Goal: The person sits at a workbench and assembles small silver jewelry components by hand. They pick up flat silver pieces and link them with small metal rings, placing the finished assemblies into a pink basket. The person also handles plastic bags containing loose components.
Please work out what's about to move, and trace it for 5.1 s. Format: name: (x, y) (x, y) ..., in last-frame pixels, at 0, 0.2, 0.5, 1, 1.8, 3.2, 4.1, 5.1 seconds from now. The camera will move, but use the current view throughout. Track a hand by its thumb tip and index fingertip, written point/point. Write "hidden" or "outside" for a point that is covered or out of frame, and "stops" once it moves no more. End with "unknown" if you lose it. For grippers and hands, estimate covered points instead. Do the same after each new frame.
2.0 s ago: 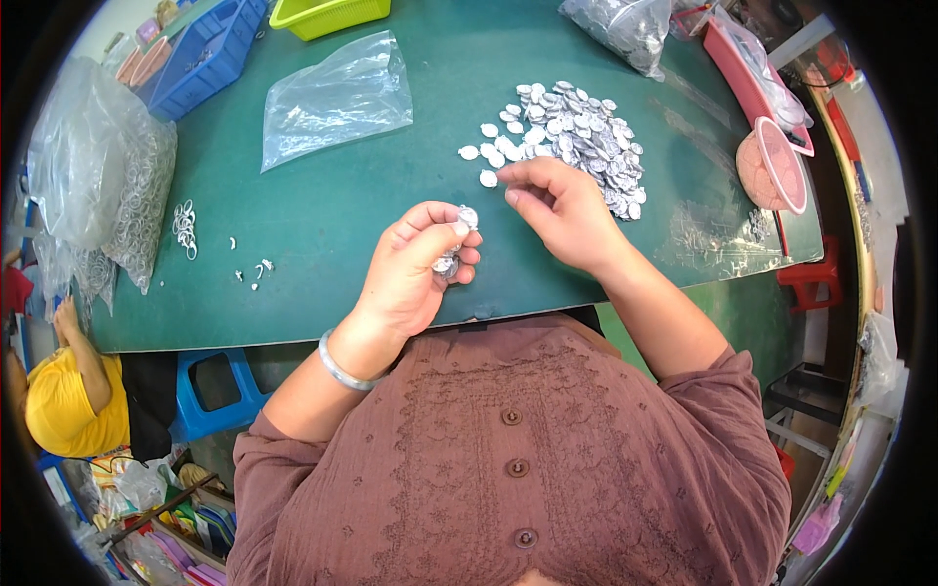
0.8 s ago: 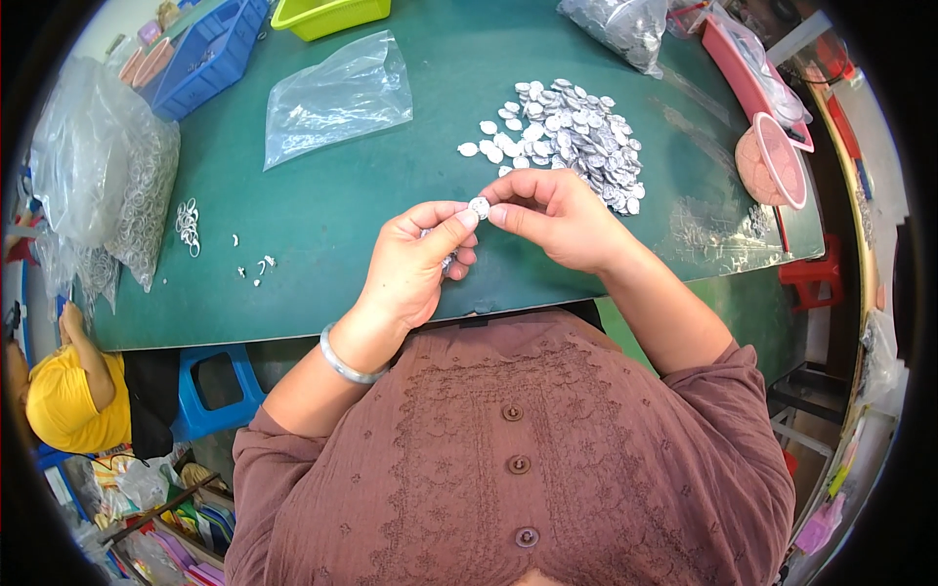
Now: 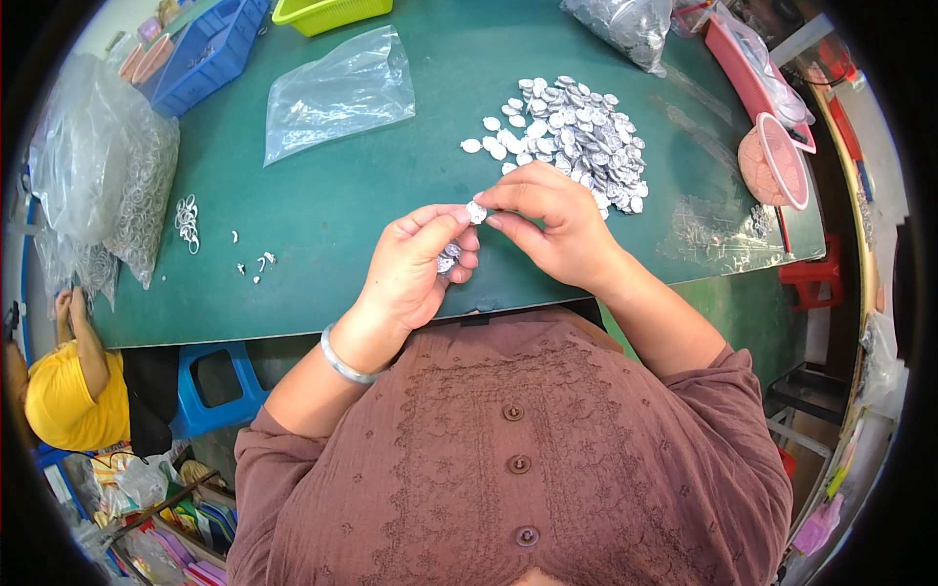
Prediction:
handful of silver oval medals: (448, 258) (446, 258) (449, 255) (446, 259) (455, 257) (445, 254) (416, 267) hidden
silver oval medal: (476, 212) (475, 211) (471, 209) (461, 226) hidden hidden hidden hidden
silver oval medal: (509, 168) (509, 168) (511, 170) (507, 171) (488, 204) hidden hidden hidden
silver oval medal: hidden hidden hidden hidden hidden (523, 160) (511, 192) (490, 200)
left hand: (461, 210)/(473, 214) (462, 211)/(472, 216) (463, 214)/(467, 216) (460, 228)/(447, 230) (473, 211)/(476, 207) (450, 214)/(451, 224) (426, 221)/(446, 220) unknown
right hand: (500, 216)/(491, 202) (521, 187)/(514, 175) (525, 171)/(521, 162) (517, 179)/(520, 173) (505, 199)/(498, 204) (537, 165)/(537, 155) (527, 195)/(528, 182) (502, 204)/(502, 197)

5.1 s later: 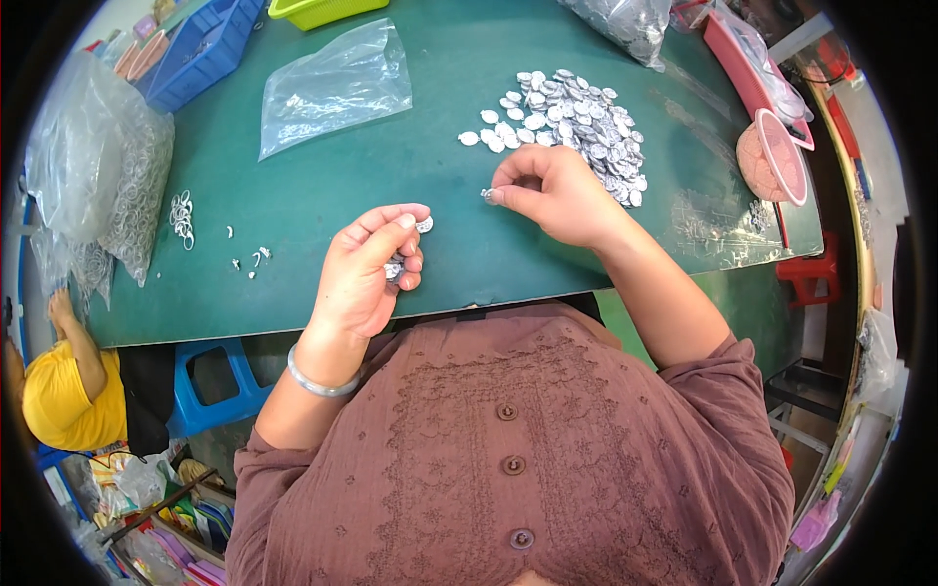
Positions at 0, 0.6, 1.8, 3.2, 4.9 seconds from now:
handful of silver oval medals: hidden (417, 271) (291, 241) hidden (397, 174)
silver oval medal: (488, 193) (453, 217) (360, 239) hidden hidden
right hand: (501, 197)/(500, 190) (478, 205)/(473, 206) (428, 185)/(419, 178) (482, 124)/(477, 121) (518, 168)/(515, 157)

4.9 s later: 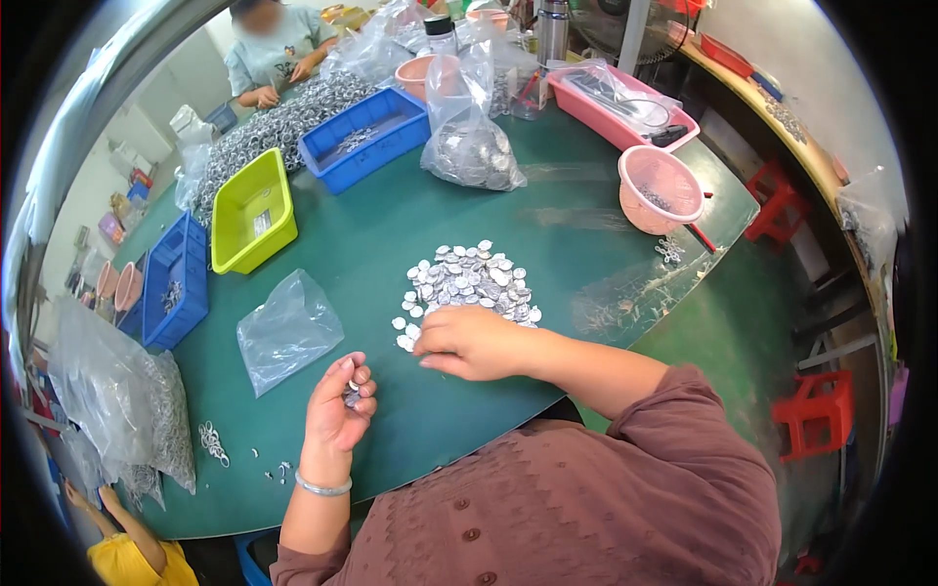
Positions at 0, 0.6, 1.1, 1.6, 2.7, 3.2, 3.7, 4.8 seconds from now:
bunch of silver openwork crosses: (670, 251) (670, 251) (670, 251) (662, 249) (654, 256) (647, 271) (646, 273) (657, 259)
left hand: (351, 364)/(359, 357) (338, 368)/(349, 365) (330, 365)/(340, 366) (341, 366)/(349, 370) (353, 361)/(360, 364) unknown
right hand: (426, 364)/(422, 355) (520, 340)/(514, 328) (588, 302)/(588, 289) (658, 257)/(670, 240) (646, 263)/(645, 249) (655, 276)/(659, 251) (643, 286)/(646, 253) (655, 264)/(653, 251)

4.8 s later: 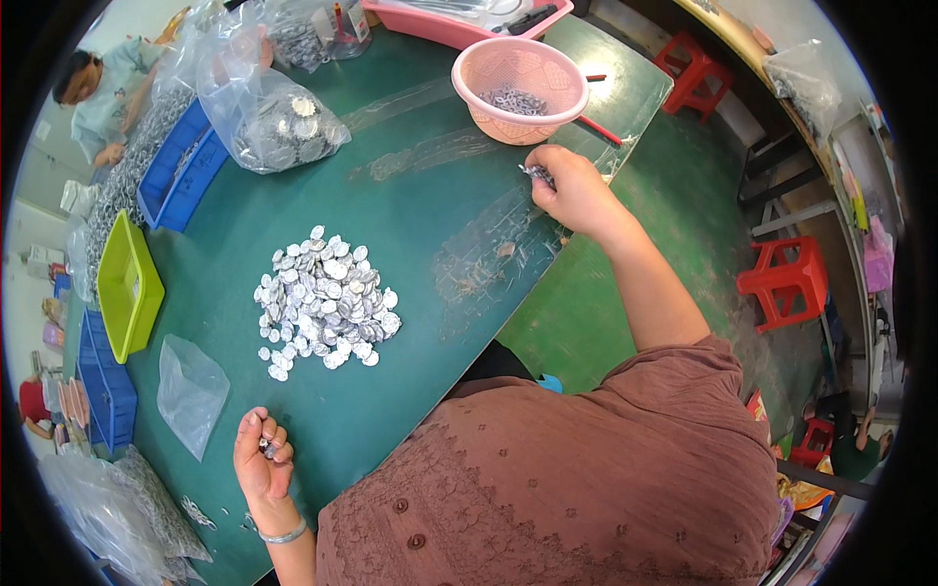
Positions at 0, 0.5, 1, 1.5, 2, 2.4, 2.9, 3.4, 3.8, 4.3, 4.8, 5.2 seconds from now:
bunch of silver openwork crosses: (539, 174) (531, 181) (541, 184) (539, 186) (523, 177) (465, 186) (457, 186) (458, 185) (454, 192) stops
right hand: (539, 180)/(532, 164) (539, 169)/(529, 158) (535, 197)/(540, 169) (541, 192)/(540, 178) (517, 173)/(517, 162) (487, 164)/(463, 162) (506, 158)/(464, 161) (501, 190)/(463, 159) (490, 211)/(465, 163) (485, 205)/(461, 158) stops

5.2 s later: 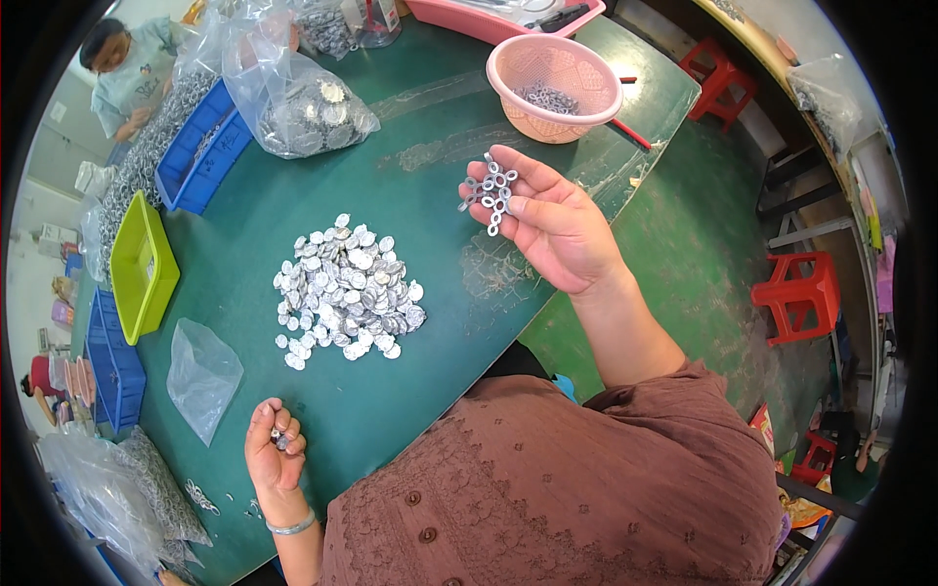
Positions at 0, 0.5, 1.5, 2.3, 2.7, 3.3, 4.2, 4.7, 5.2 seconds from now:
clear plastic zip bag: (204, 379) (204, 379) (179, 393) (191, 354) (201, 298) outside (553, 13) (562, 22) (562, 22)
bunch of silver openwork crosses: (491, 190) (534, 173) (503, 197) (197, 321) hidden hidden hidden hidden hidden
handful of silver oval medals: (278, 438) (287, 436) hidden hidden hidden hidden hidden (241, 415) (280, 428)
left hand: (263, 414)/(272, 409) (272, 402)/(286, 400) (211, 386)/(207, 385) (190, 377)/(190, 371) (157, 292)/(158, 286) (181, 157)/(187, 119) (215, 325)/(224, 312) (230, 377)/(244, 369) (267, 408)/(275, 388)
right hand: (513, 199)/(494, 152) (550, 161)/(527, 140) (485, 165)/(472, 169) (168, 324)/(165, 314) (151, 288)/(162, 261) outside outside outside (320, 343)/(307, 339)

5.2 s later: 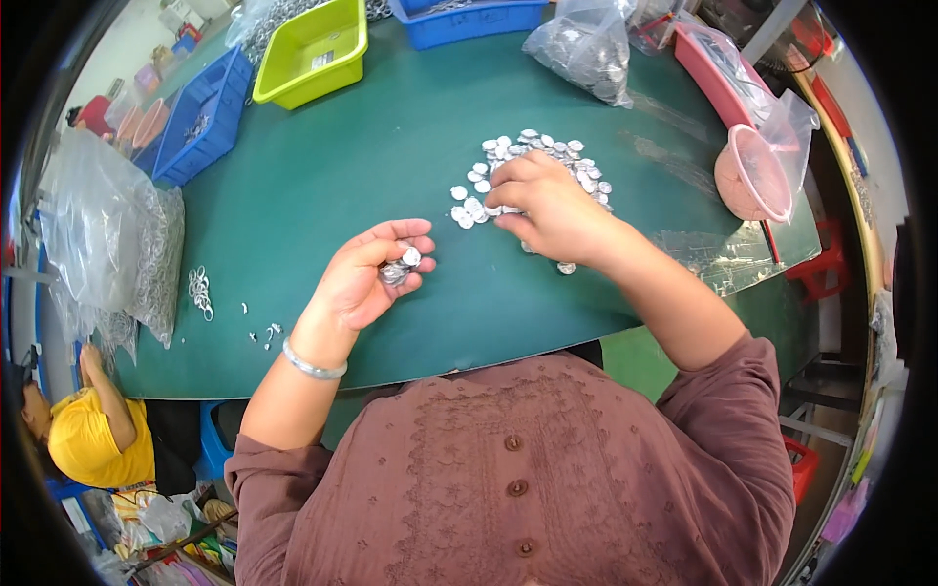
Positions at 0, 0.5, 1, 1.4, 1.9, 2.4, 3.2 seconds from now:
handful of silver oval medals: (397, 268) (404, 260) (396, 262) (398, 261) (385, 240) stops
silver oval medal: hidden (446, 215) (428, 213) (431, 214) (425, 218) (423, 214) (423, 210)
left hand: (403, 240)/(422, 228) (422, 216)/(432, 220) (413, 217)/(422, 225) stops
right hand: (509, 219)/(498, 207) (457, 218)/(456, 211) (435, 202)/(437, 207) (440, 203)/(440, 210) (427, 222)/(424, 215) stops

